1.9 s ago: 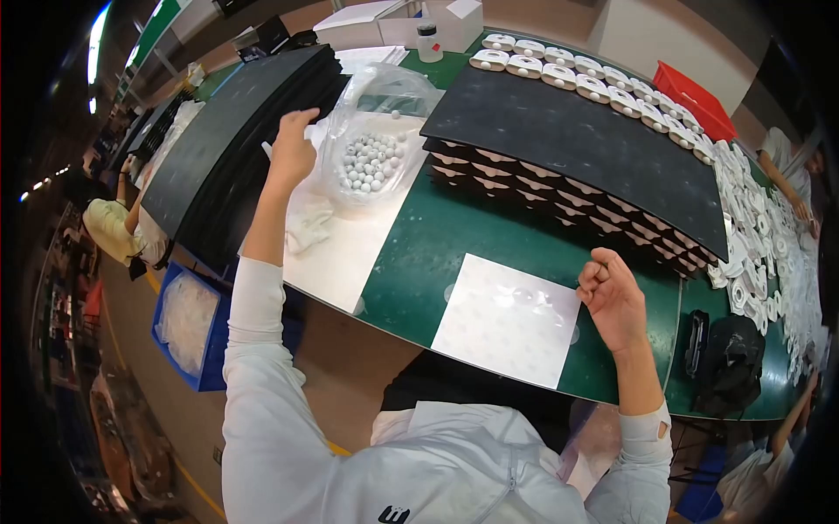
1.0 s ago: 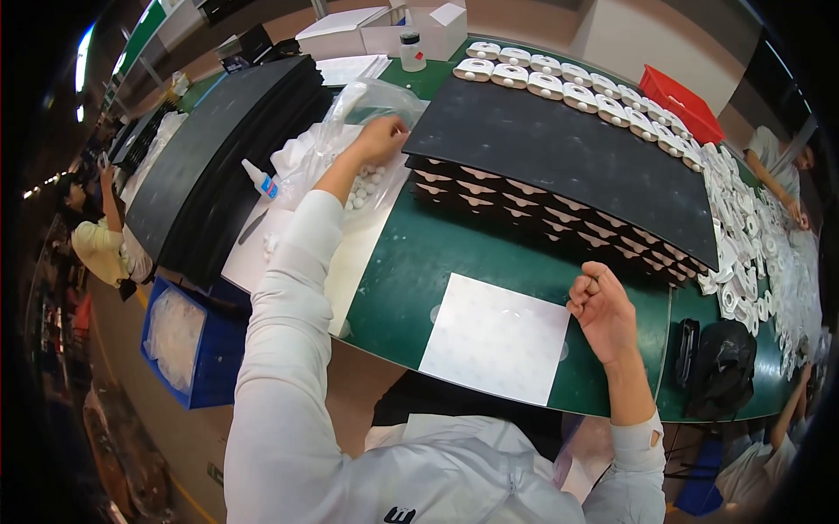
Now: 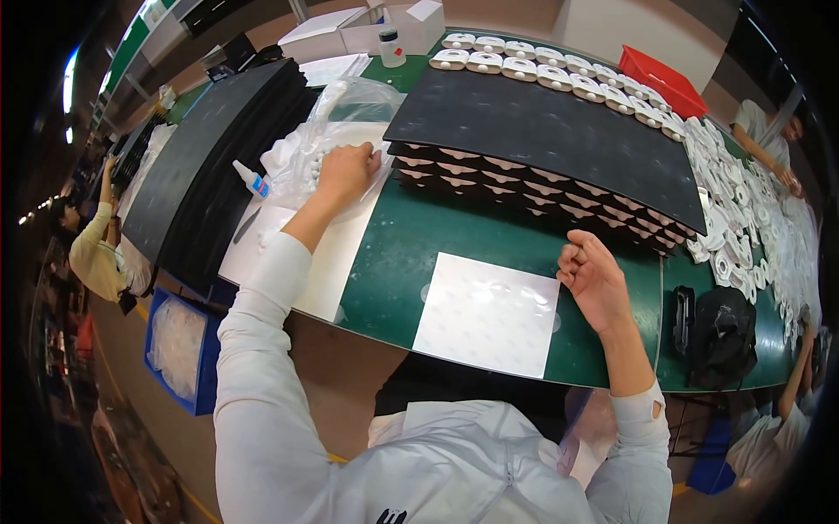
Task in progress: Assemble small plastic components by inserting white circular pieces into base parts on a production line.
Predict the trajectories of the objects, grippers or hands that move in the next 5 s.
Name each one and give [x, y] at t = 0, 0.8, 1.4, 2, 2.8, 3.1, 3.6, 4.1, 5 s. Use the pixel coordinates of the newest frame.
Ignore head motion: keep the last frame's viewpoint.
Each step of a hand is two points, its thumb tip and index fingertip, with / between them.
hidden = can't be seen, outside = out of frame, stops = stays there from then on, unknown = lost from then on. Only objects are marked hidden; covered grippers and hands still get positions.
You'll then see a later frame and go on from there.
handful of small white balls: hidden [332, 140] [350, 182] [502, 236] [483, 226] [485, 227] [487, 231] [506, 238] [504, 228]
white plastic base part: hidden hidden hidden [709, 242] [522, 279] [516, 281] [511, 287] [590, 244] [537, 155]
left hand: [378, 154]/[367, 159] [324, 127]/[334, 129] [344, 155]/[364, 154] [527, 213]/[543, 202] [509, 197]/[520, 183] [508, 196]/[519, 194] [513, 205]/[524, 194] [536, 240]/[534, 238] [514, 203]/[512, 228]
right hand: [588, 244]/[572, 235] [603, 242]/[587, 230] [697, 259]/[696, 252] [719, 237]/[724, 229] [534, 287]/[533, 278] [531, 289]/[530, 280] [530, 290]/[529, 282] [589, 254]/[581, 241] [555, 173]/[553, 153]

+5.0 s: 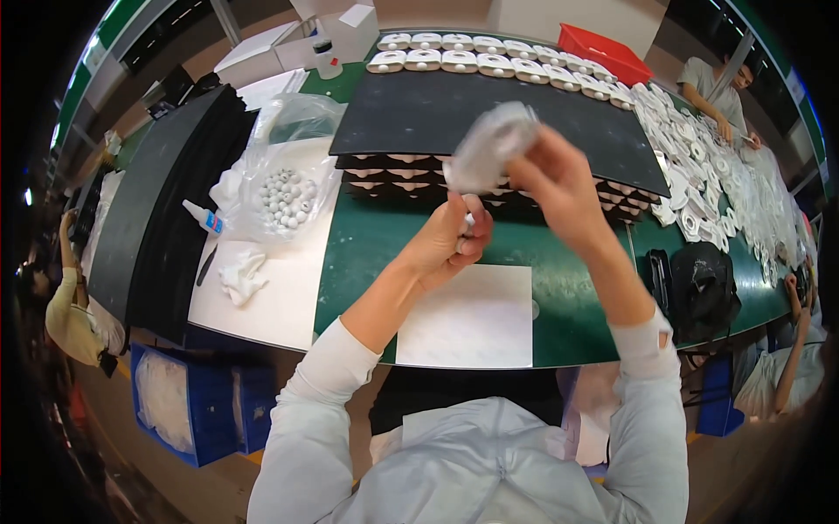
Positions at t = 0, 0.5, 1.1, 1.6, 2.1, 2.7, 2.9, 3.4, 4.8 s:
handful of small white balls: [467, 225] [462, 232] [452, 225] [452, 234] [453, 232] [455, 229] [455, 231] [464, 222] [435, 202]
white plastic base part: [492, 147] [377, 87] stops
white plastic base part: hidden hidden hidden [668, 201] [673, 198] [488, 275] [491, 273] [538, 246] [468, 144]
left hand: [473, 198]/[475, 224] [473, 205]/[481, 207] [457, 184]/[473, 204] [475, 207]/[483, 200] [473, 199]/[484, 196] [476, 198]/[481, 196] [477, 199]/[487, 194] [491, 221]/[494, 209] [472, 203]/[454, 207]
right hand: [511, 162]/[506, 142] [386, 78]/[393, 81] [672, 143]/[672, 141] [677, 209]/[671, 189] [676, 217]/[674, 205] [502, 281]/[500, 271] [504, 279]/[503, 270] [529, 259]/[524, 246] [490, 153]/[485, 132]

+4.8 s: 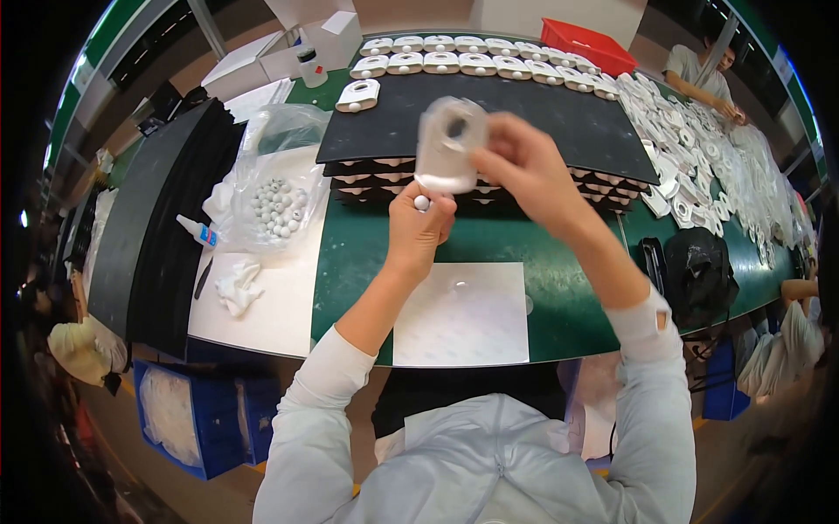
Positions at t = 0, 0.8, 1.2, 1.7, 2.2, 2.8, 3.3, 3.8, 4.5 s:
handful of small white balls: [422, 203] [435, 220] [435, 226] [447, 226] [442, 226] [445, 231] [469, 236] [471, 235] [468, 203]
white plastic base part: [450, 144] [400, 90] stops
white plastic base part: hidden hidden hidden [669, 206] [494, 265] [475, 281] [547, 228] [533, 219] [488, 97]
left hand: [458, 202]/[441, 207] [433, 200]/[453, 192] [439, 186]/[453, 201] [457, 197]/[467, 187] [457, 193]/[466, 190] [465, 200]/[476, 191] [495, 238]/[496, 227] [498, 252]/[487, 238] [451, 166]/[472, 195]
right hand: [472, 152]/[468, 132] [484, 69]/[484, 67] [666, 188]/[670, 185] [676, 202]/[681, 201] [510, 272]/[505, 263] [494, 280]/[492, 270] [544, 236]/[534, 222] [533, 230]/[527, 220] [511, 90]/[508, 78]

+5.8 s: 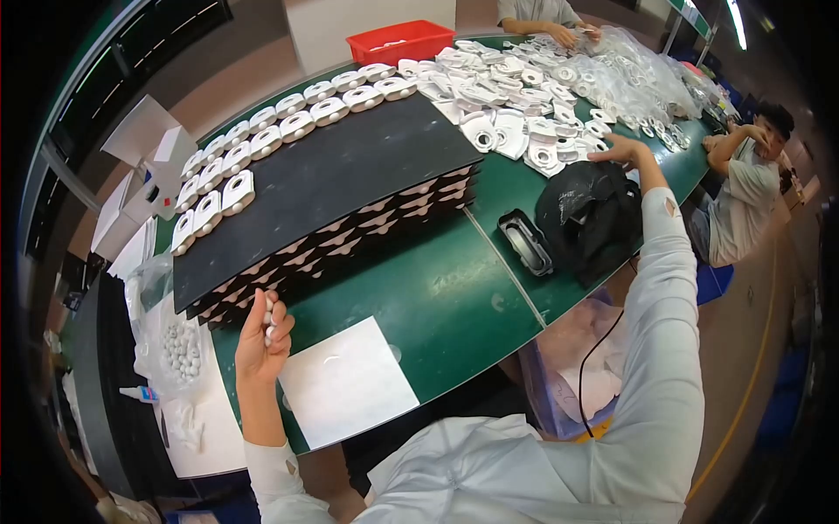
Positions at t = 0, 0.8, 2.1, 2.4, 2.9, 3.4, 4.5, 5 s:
handful of small white balls: [269, 324] [270, 319] [244, 343] [240, 340] [247, 327] [245, 324] [285, 323] [280, 321]
white plastic base part: hidden hidden hidden hidden hidden hidden [459, 224] [333, 344]
pile of white plastic base parts: [505, 102] [502, 100] [492, 116] [501, 118] [513, 119] [500, 116] stops
left hand: [259, 289]/[273, 297] [253, 291]/[273, 297] [228, 340]/[249, 350] [227, 335]/[244, 345] [233, 327]/[247, 337] [230, 310]/[249, 316] [276, 291]/[293, 283] [282, 299]/[288, 283]
right hand: [592, 156]/[604, 134] [543, 138]/[550, 119] [473, 75]/[474, 74] [520, 67]/[517, 67] [574, 113]/[586, 121] [547, 119]/[551, 123] [500, 208]/[499, 201] [361, 331]/[355, 325]

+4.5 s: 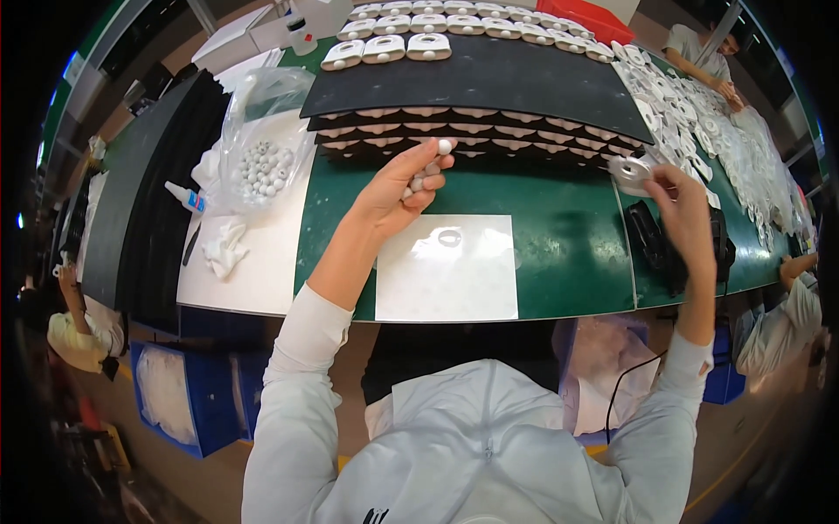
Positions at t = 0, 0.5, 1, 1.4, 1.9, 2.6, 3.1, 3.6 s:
handful of small white balls: [419, 179] [416, 175] [417, 180] [433, 173] [447, 189] [429, 180] [422, 180] [415, 183]
white plastic base part: [632, 174] [470, 219] [469, 224] [508, 196] [523, 183] [505, 156] [485, 48] [476, 47]
left hand: [433, 143]/[448, 147] [436, 152]/[443, 144] [437, 152]/[450, 143] [455, 172]/[458, 157] [477, 205]/[473, 189] [471, 191]/[444, 192] [413, 146]/[428, 158] [422, 144]/[433, 156]
right hand: [649, 186]/[650, 181] [486, 225]/[481, 217] [485, 228]/[484, 222] [504, 208]/[497, 197] [524, 191]/[510, 181] [507, 171]/[500, 159] [493, 40]/[496, 43] [616, 78]/[617, 70]

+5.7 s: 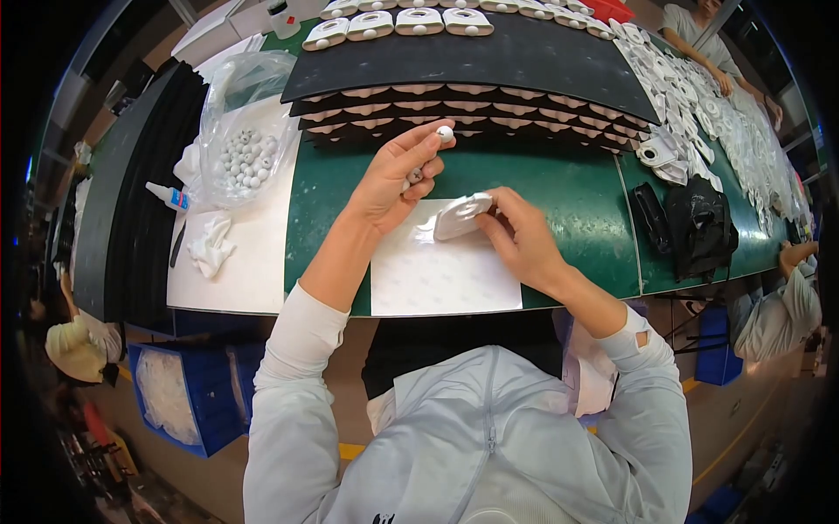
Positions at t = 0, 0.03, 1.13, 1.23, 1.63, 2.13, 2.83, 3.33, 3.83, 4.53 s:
handful of small white balls: [414, 174] [415, 174] [438, 175] [436, 175] [416, 171] [407, 172] [411, 164] [407, 169] [405, 175] [413, 174]
white plastic base part: [463, 216] [460, 218] [505, 165] [502, 164] [532, 25] [513, 28] stops
white plastic base part: hidden hidden [667, 153] [667, 153] hidden hidden [655, 158] [564, 201] [539, 204] [464, 212]
left hand: [438, 138]/[449, 124] [439, 140]/[450, 125] [478, 209]/[471, 176] [476, 212]/[469, 176] [437, 144]/[444, 131] [420, 131]/[433, 136] [423, 132]/[431, 118] [419, 125]/[437, 131] [433, 138]/[442, 127] [434, 136]/[447, 125]
right hand: [483, 214]/[481, 207] [482, 216]/[480, 208] [514, 179]/[503, 165] [514, 174]/[503, 157] [542, 14]/[544, 8] [566, 15]/[565, 18] [665, 170]/[662, 155] [592, 222]/[585, 204] [568, 210]/[563, 198] [480, 217]/[478, 208]

